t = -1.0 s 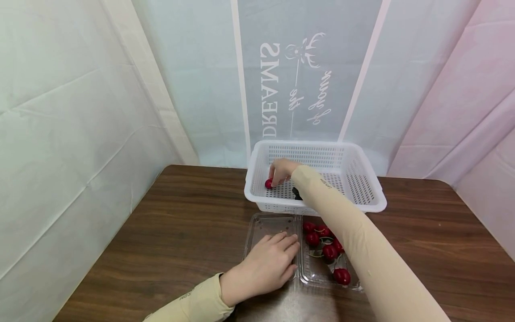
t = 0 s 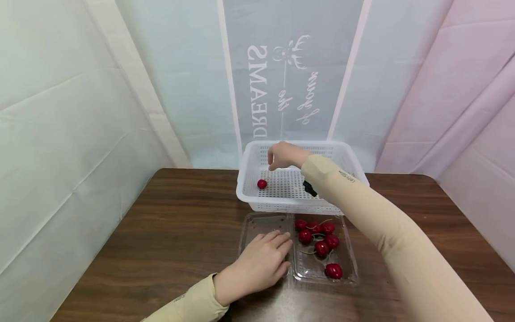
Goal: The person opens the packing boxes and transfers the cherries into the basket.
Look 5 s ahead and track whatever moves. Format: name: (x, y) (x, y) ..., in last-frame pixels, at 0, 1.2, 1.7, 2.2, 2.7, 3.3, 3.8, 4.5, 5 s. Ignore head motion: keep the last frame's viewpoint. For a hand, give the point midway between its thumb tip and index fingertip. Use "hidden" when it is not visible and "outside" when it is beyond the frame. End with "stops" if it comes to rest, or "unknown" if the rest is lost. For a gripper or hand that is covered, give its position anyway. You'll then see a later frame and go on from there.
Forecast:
red cherry: (334, 271) (334, 271) (334, 271) (334, 271) (334, 271) (334, 271) (334, 271) (331, 264) (328, 260)
right hand: (274, 168) (309, 179) (323, 193) (330, 213) (332, 232) (332, 250) (336, 267) (336, 267) (330, 266)

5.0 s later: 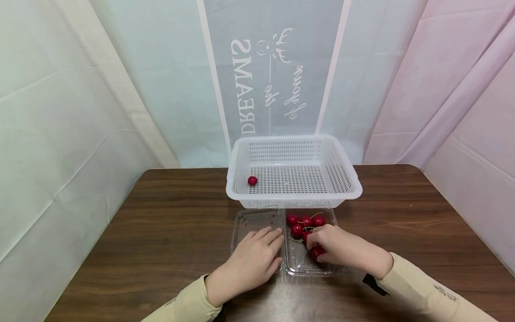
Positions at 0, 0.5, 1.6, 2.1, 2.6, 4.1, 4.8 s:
red cherry: (319, 254) (317, 252) (314, 251) (314, 244) (316, 235) (314, 205) (311, 189)
right hand: (320, 259) (316, 259) (316, 259) (315, 249) (316, 240) (316, 207) (313, 193)

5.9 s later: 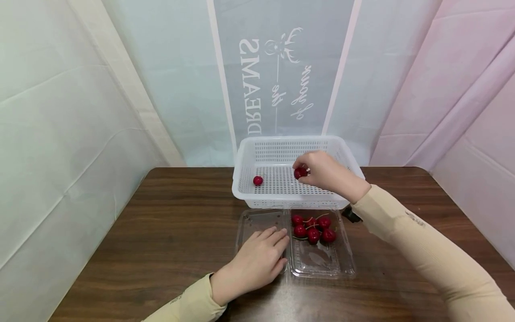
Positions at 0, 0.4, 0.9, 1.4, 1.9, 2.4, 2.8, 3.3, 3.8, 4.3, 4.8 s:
red cherry: (300, 173) (297, 167) (291, 164) (284, 162) (278, 160) (274, 160) (271, 161) (268, 162) (267, 166) (267, 171) (267, 174)
right hand: (301, 176) (298, 171) (291, 167) (285, 164) (280, 162) (276, 162) (274, 163) (272, 164) (271, 168) (271, 173) (270, 176)

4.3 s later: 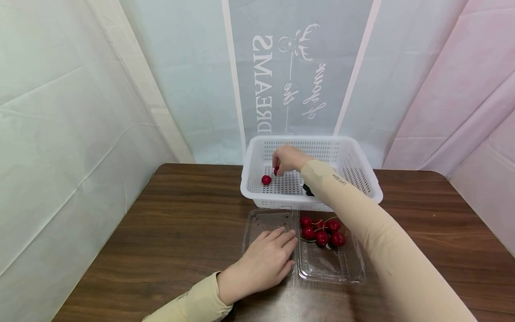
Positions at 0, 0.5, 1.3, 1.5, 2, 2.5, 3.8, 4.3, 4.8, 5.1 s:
red cherry: (277, 171) (276, 174) (276, 177) (276, 178) stops
right hand: (281, 173) (280, 176) (281, 180) (280, 180) (279, 181) (278, 181) (284, 167) (292, 169) (301, 174) (305, 180)

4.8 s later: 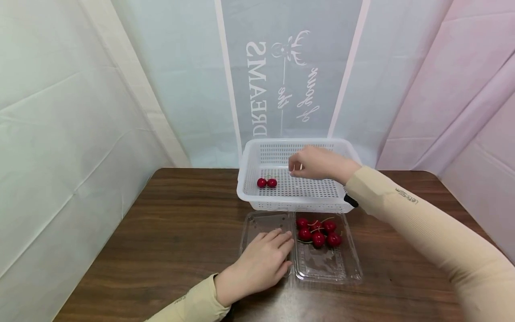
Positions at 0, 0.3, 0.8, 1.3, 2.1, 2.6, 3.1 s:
right hand: (295, 176) (299, 181) (312, 189) (321, 200) (326, 231) (326, 239) (324, 245)

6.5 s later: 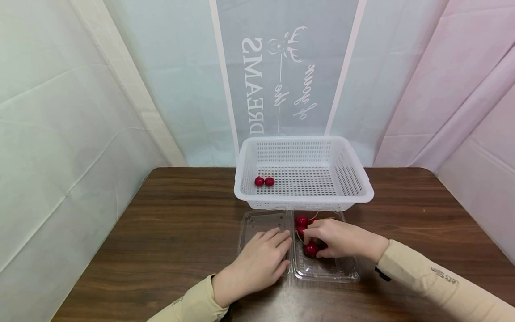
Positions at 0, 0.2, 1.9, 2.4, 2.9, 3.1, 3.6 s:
red cherry: (311, 250) (311, 248) (311, 218) (310, 216) (309, 204) (309, 199) (306, 187)
right hand: (317, 254) (317, 253) (315, 222) (314, 220) (314, 206) (314, 203) (310, 192)

